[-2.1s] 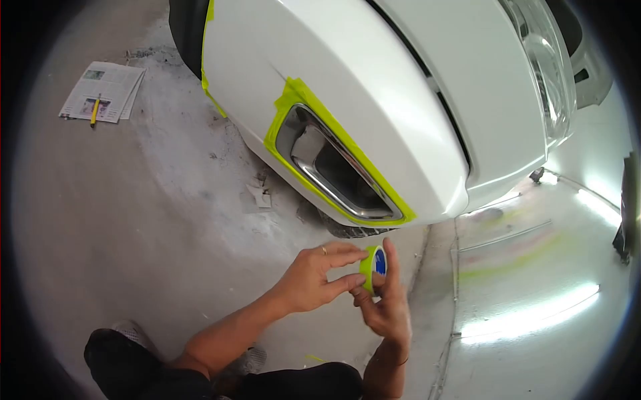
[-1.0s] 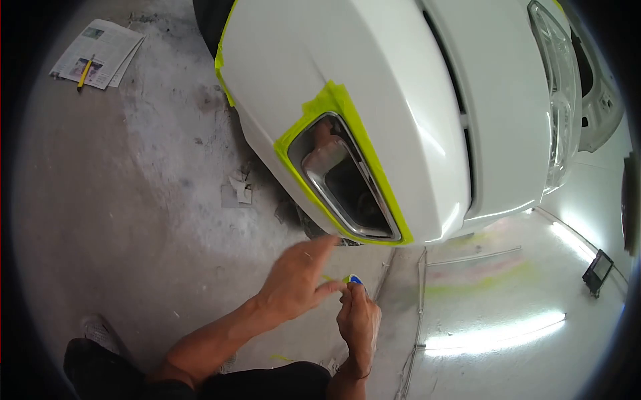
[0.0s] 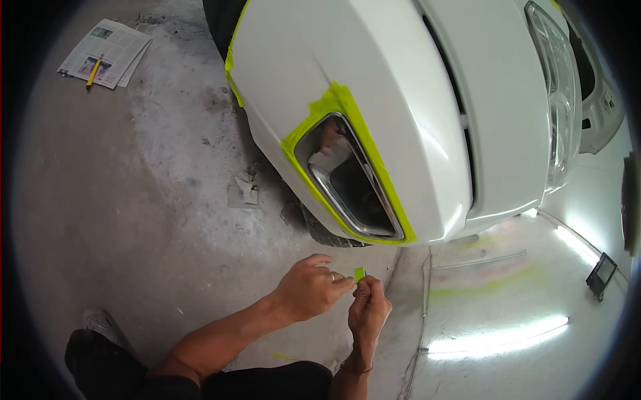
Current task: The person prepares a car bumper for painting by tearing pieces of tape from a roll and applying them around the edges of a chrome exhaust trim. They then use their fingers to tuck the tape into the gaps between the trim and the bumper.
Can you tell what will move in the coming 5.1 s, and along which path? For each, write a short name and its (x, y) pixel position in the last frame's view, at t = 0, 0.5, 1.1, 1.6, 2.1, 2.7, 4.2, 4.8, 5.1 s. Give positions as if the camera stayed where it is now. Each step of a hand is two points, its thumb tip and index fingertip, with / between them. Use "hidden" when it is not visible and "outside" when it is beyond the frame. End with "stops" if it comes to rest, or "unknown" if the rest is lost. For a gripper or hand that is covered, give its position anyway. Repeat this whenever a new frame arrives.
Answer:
neon yellow masking tape roll: (361, 277) (398, 292) (375, 268) (362, 260) (362, 256) (356, 253) (359, 254) (345, 255) (337, 254)
short strip of neon yellow tape: hidden (372, 223) (364, 241) (360, 242) (362, 228) (365, 227) (366, 226) (366, 228) (370, 224)
left hand: (344, 290)/(350, 285) (362, 229)/(367, 220) (350, 244)/(352, 227) (356, 238)/(360, 228) (370, 236)/(367, 218) (372, 214)/(372, 207) (365, 205)/(363, 195) (355, 215)/(375, 214) (361, 210)/(368, 203)
right hand: (361, 282)/(361, 281) (412, 293)/(423, 284) (359, 266)/(356, 256) (353, 256)/(344, 251) (351, 242)/(346, 239) (372, 231)/(358, 229) (375, 238)/(365, 232) (363, 243)/(355, 234) (369, 243)/(361, 237)

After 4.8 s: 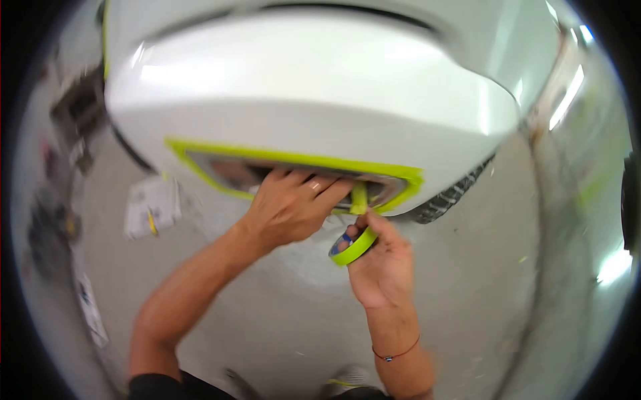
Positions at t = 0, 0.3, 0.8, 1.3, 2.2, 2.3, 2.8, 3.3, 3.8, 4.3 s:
neon yellow masking tape roll: (353, 245) (342, 249) (362, 256) (361, 249) (365, 252) (365, 252) (367, 253) (355, 260) (329, 283) (330, 282)
short strip of neon yellow tape: (359, 198) (335, 194) (350, 180) hidden hidden hidden hidden (358, 203) stops
left hand: (327, 193)/(352, 174) (301, 189)/(302, 176) (344, 195)/(327, 184) (354, 175)/(346, 173) (345, 180)/(344, 183) (350, 179)/(345, 180) (357, 173)/(348, 170) (354, 186)/(334, 173) (350, 182)/(335, 173) (356, 184)/(338, 172)
right hand: (369, 218)/(357, 212) (367, 216)/(354, 213) (369, 220)/(355, 201) (367, 223)/(352, 202) (380, 228)/(358, 209) (382, 230)/(361, 209) (371, 225)/(352, 206) (367, 226)/(353, 212) (324, 258)/(312, 252) (326, 259)/(314, 254)

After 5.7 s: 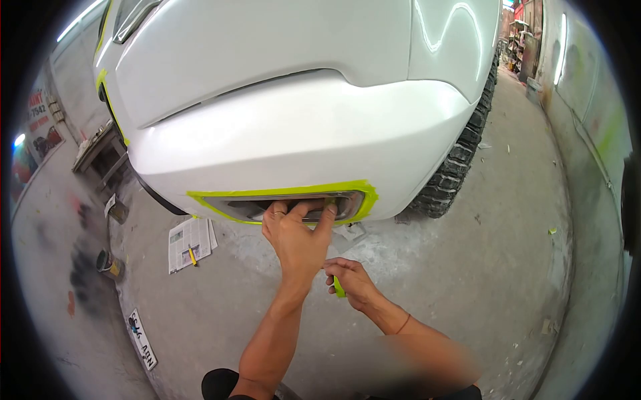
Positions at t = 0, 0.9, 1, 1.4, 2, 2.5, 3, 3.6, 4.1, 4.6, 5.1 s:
neon yellow masking tape roll: (339, 286) (335, 290) (335, 290) (333, 290) (334, 291) (334, 290) (334, 290) (339, 293) (365, 289) stops
left hand: (329, 209)/(318, 205) (326, 202)/(320, 205) (326, 202)/(320, 206) (325, 203)/(317, 202) (324, 203)/(317, 201) (327, 202)/(320, 204) (327, 204)/(321, 208) (323, 203)/(309, 195) (316, 207)/(310, 200) (316, 205)/(309, 204) (315, 205)/(314, 199)
right hand: (326, 269)/(319, 268) (320, 272)/(312, 274) (320, 272)/(312, 274) (317, 273)/(311, 275) (318, 272)/(312, 274) (318, 270)/(312, 273) (317, 270)/(313, 273) (322, 272)/(317, 275) (350, 288)/(345, 289) stops

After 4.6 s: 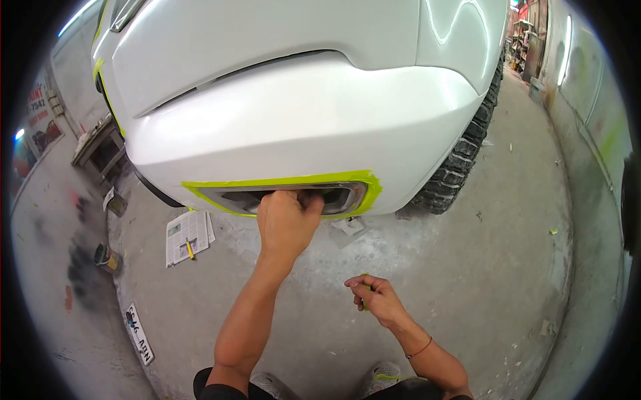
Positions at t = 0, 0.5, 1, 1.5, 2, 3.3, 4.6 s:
neon yellow masking tape roll: (366, 289) (368, 288) (368, 287) (363, 283) (398, 290) (318, 291) (350, 241)
left hand: (316, 196)/(309, 196) (315, 197)/(314, 190) (307, 190)/(313, 184) (315, 207)/(309, 197) (339, 213)/(308, 200) (312, 308)/(307, 282) (298, 195)/(296, 195)
right hand: (351, 287)/(345, 288) (352, 287)/(347, 286) (353, 285)/(348, 285) (348, 283)/(344, 282) (389, 287)/(386, 283) (326, 306)/(312, 248) (344, 243)/(354, 233)

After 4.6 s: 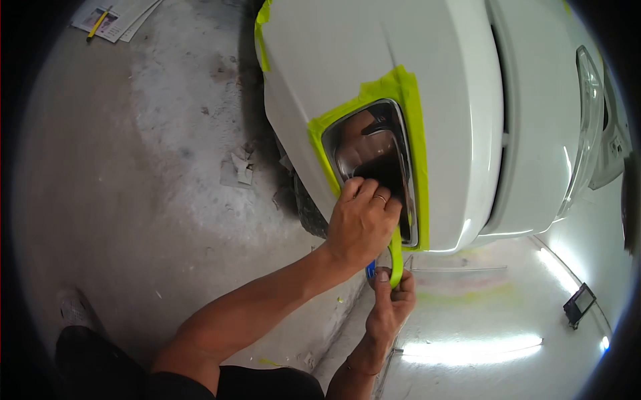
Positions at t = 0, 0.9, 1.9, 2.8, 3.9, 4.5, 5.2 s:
neon yellow masking tape roll: (386, 272) (380, 263) (382, 267) (370, 262) (376, 262) (385, 261) (373, 261)
short strip of neon yellow tape: (396, 243) (398, 229) (392, 232) (384, 234) (388, 231) (389, 198) (385, 235)
left hand: (389, 211)/(389, 210) (390, 206)/(387, 215) (380, 214)/(375, 209) (377, 205)/(377, 204) (380, 205)/(381, 199) (373, 245)/(384, 212) (381, 204)/(378, 204)
right hand: (384, 272)/(388, 267) (392, 267)/(393, 259) (390, 269)/(396, 261) (377, 271)/(386, 256) (383, 261)/(386, 250) (385, 258)/(386, 247) (382, 264)/(386, 252)

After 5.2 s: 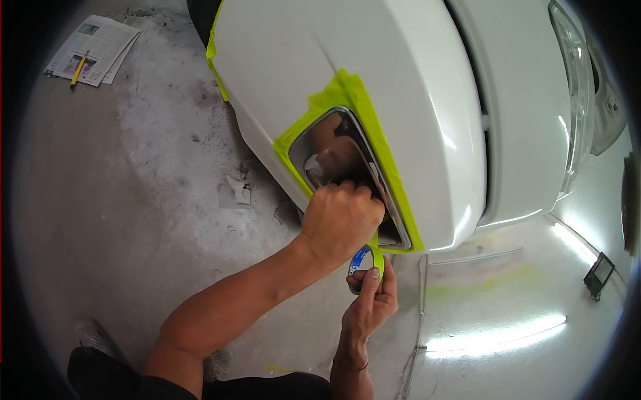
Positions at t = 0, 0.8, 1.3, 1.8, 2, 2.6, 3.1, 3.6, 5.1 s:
neon yellow masking tape roll: (366, 268) (367, 272) (367, 268) (375, 268) (376, 269) (367, 275) (368, 277) (337, 321) (359, 295)
short strip of neon yellow tape: (374, 241) (376, 237) (377, 241) (378, 247) (379, 249) (380, 257) (377, 244) hidden (377, 215)
left hand: (364, 211)/(361, 211) (370, 211)/(372, 209) (368, 227)/(374, 215) (369, 231)/(368, 219) (370, 228)/(366, 223) (365, 230)/(374, 215) (372, 220)/(369, 222) (374, 221)/(370, 222) (355, 288)/(354, 270)
right hand: (374, 270)/(379, 257) (373, 276)/(379, 261) (372, 272)/(378, 259) (376, 269)/(382, 257) (377, 271)/(382, 258) (378, 272)/(388, 257) (377, 264)/(386, 257) (337, 284)/(332, 271) (360, 310)/(371, 289)

